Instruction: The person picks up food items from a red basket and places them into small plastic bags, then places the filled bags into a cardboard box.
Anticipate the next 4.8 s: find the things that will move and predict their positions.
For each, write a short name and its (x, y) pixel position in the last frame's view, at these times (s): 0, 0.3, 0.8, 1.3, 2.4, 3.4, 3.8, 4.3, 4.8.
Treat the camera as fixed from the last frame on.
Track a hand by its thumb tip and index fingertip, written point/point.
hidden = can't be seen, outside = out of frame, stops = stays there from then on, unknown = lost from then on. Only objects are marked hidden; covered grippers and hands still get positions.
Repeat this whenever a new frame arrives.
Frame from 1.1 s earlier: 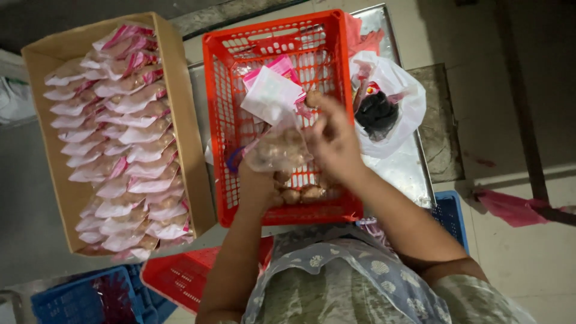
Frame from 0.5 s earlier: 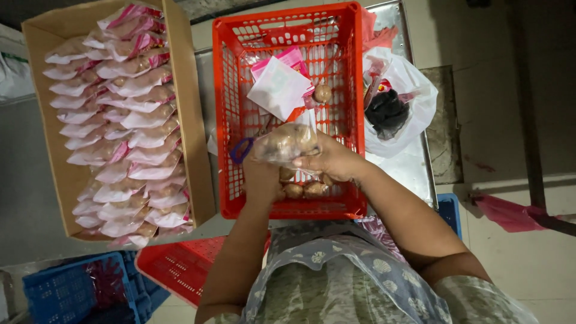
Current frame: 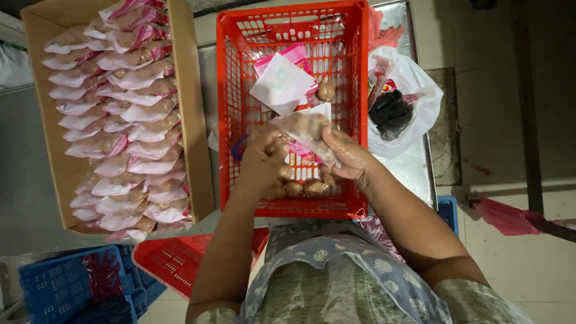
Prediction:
clear plastic bag of round brown food: (306, 134) (308, 131) (311, 128) (315, 133) (314, 137) (315, 131) (308, 138) (302, 151) (302, 146)
left hand: (279, 148)/(278, 129) (290, 138)/(287, 123) (308, 154)/(298, 131) (299, 149)/(290, 125) (307, 135)/(298, 133) (294, 160)/(286, 146) (276, 135)/(276, 128) (280, 152)/(278, 135) (285, 155)/(283, 144)
right hand: (323, 127)/(313, 140) (318, 127)/(316, 141) (317, 124)/(316, 132) (326, 122)/(320, 139) (319, 128)/(311, 126) (343, 116)/(305, 118) (332, 121)/(298, 125) (317, 136)/(317, 152) (327, 126)/(299, 131)

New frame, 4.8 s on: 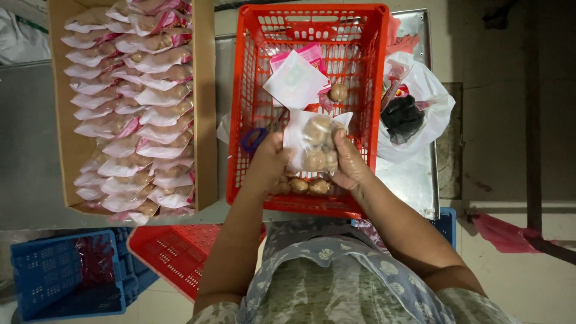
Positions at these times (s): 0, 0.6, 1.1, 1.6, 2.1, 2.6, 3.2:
clear plastic bag of round brown food: (312, 142) (312, 147) (309, 153) (297, 158) (257, 150) (231, 143) (212, 152)
left hand: (295, 150)/(294, 139) (313, 133)/(297, 133) (304, 137)/(301, 136) (290, 142)/(284, 143) (242, 162)/(235, 156) (215, 170)/(209, 168) (201, 136)/(199, 134)
right hand: (340, 123)/(312, 127) (346, 120)/(305, 122) (325, 117)/(302, 129) (316, 143)/(292, 146) (277, 135)/(267, 136) (255, 130)/(244, 132) (219, 134)/(211, 134)

